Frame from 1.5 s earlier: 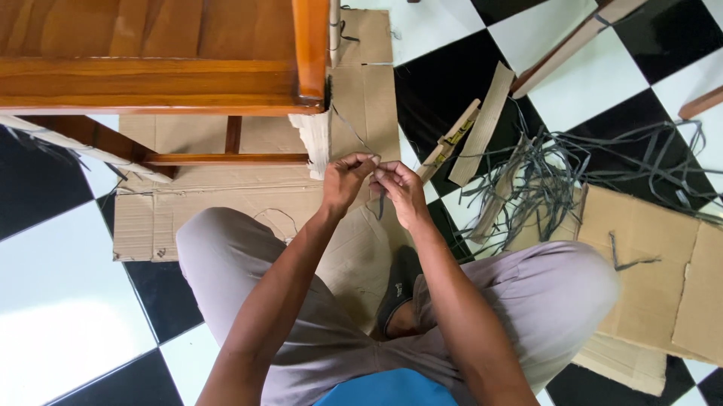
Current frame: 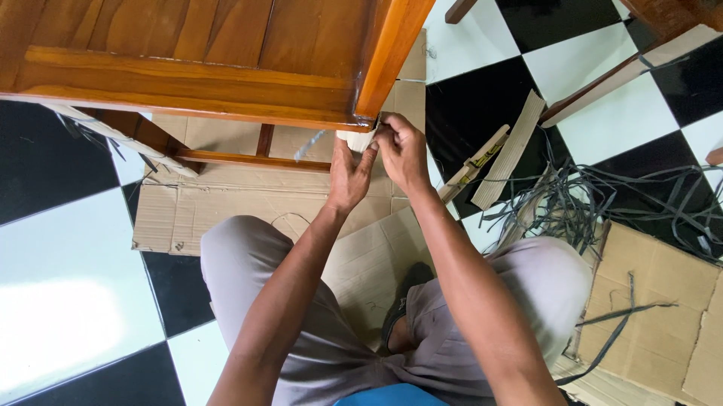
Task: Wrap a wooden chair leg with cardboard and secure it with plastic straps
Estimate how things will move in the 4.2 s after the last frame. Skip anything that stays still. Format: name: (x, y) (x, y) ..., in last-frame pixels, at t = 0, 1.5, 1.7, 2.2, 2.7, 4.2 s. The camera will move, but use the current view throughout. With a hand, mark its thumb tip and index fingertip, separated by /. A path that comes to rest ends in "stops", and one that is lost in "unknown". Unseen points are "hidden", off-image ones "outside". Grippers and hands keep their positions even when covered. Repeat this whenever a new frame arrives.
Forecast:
dark grey plastic strap: (367, 133) (353, 146) (360, 146) (357, 160) (355, 165) (356, 156)
left hand: (376, 147)/(354, 120) (342, 145)/(344, 147) (348, 145)/(349, 146) (353, 155)/(356, 157) (350, 157)/(353, 159) (354, 173)/(358, 172)
right hand: (377, 131)/(372, 130) (362, 149)/(374, 125) (373, 154)/(372, 139) (361, 170)/(357, 166) (359, 176)/(357, 174) (350, 172)/(348, 168)

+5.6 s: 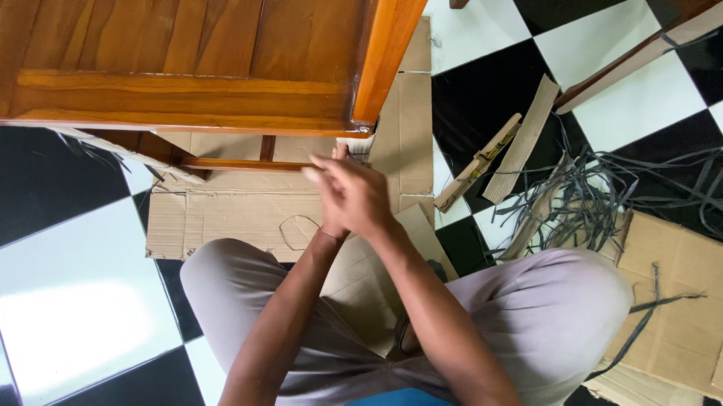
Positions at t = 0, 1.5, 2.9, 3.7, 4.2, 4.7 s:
left hand: (343, 166)/(328, 153) (356, 160)/(357, 163) (366, 161)/(370, 159) (367, 171)/(360, 159) (361, 172)/(360, 175) (336, 155)/(352, 161)
right hand: (338, 170)/(332, 169) (378, 155)/(377, 159) (369, 181)/(368, 182) (375, 176)/(369, 162) (375, 173)/(362, 168) (366, 165)/(364, 164)

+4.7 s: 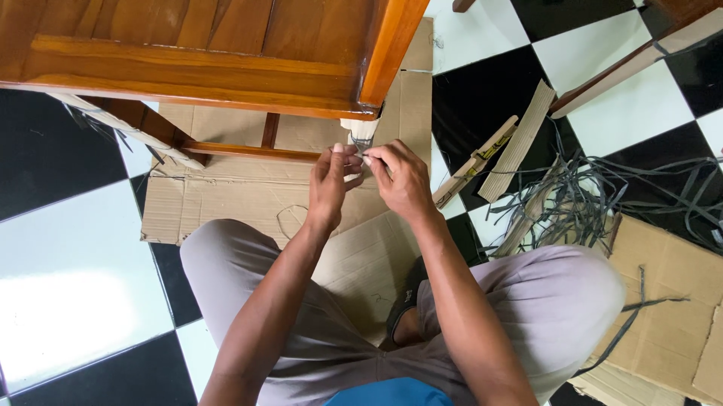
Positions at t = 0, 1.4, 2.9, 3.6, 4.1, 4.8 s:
left hand: (339, 146)/(355, 153) (362, 161)/(359, 160) (365, 171)/(364, 169) (356, 154)/(362, 155) stops

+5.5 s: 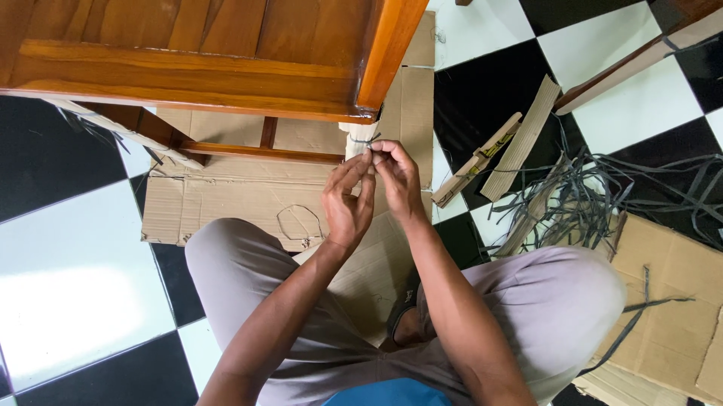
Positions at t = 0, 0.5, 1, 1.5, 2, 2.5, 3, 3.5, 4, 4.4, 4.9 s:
left hand: (367, 167)/(373, 158) (361, 160)/(366, 151) (360, 153)/(361, 149) (354, 149)/(359, 147) (356, 147)/(359, 146) (375, 151)/(376, 150) (376, 147)/(375, 149) (373, 146)/(373, 148) (377, 143)/(376, 147) (373, 148)/(371, 160) (412, 186)/(412, 184)
right hand: (374, 154)/(369, 145) (369, 154)/(370, 144) (369, 153)/(368, 145) (377, 150)/(381, 141) (384, 147)/(392, 148) (381, 159)/(391, 152) (379, 159)/(388, 155) (376, 163)/(381, 170) (384, 167)/(392, 160) (402, 179)/(410, 172) (438, 204)/(441, 200)

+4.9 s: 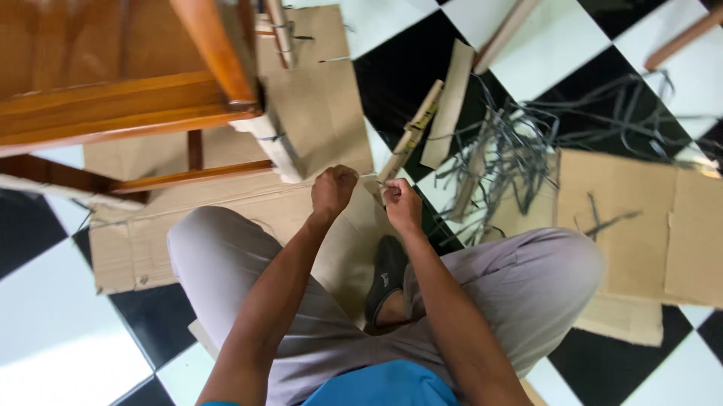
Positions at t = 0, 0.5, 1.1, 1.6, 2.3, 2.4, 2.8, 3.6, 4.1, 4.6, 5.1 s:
dark grey plastic strap: hidden (438, 216) (440, 220) (441, 219) (384, 206) (380, 205) (385, 197) (370, 161) (275, 154) (257, 150) (278, 161)
left hand: (354, 179)/(354, 177) (376, 222)/(376, 216) (374, 224)/(375, 218) (372, 224)/(372, 218) (385, 200)/(388, 196) (383, 197)/(388, 193) (374, 204)/(378, 202) (284, 186)/(281, 183) (252, 147)/(252, 145) (248, 161)/(247, 159) (270, 168)/(272, 169)
right hand: (385, 191)/(388, 186) (426, 220)/(433, 215) (432, 228)/(439, 221) (432, 234)/(440, 220) (383, 220)/(374, 212) (378, 223)/(368, 215) (392, 201)/(389, 189) (376, 166)/(376, 170) (287, 136)/(286, 134) (294, 145)/(291, 146) (306, 165)/(304, 165)

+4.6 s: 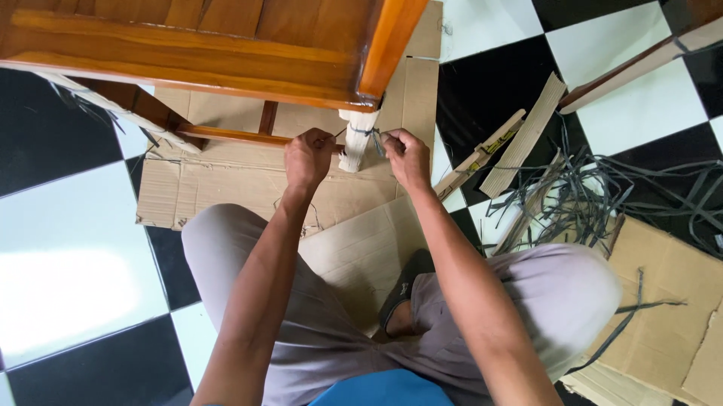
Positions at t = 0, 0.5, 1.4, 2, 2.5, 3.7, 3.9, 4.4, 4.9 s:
dark grey plastic strap: (348, 135) (363, 151) (375, 172) (371, 172) (375, 167) (373, 161) (369, 160) stops
left hand: (335, 143)/(334, 141) (353, 155)/(353, 156) (373, 161)/(372, 161) (372, 162)/(368, 161) (372, 165)/(367, 163) (371, 173)/(371, 168) (371, 177)/(372, 174) (353, 152)/(358, 161) (353, 150)/(367, 157)
right hand: (386, 140)/(382, 140) (392, 162)/(388, 162) (370, 191)/(365, 193) (382, 184)/(380, 175) (390, 188)/(385, 183) (380, 172)/(376, 166) (381, 172)/(369, 166) (377, 170)/(376, 169) (371, 169)/(372, 171)

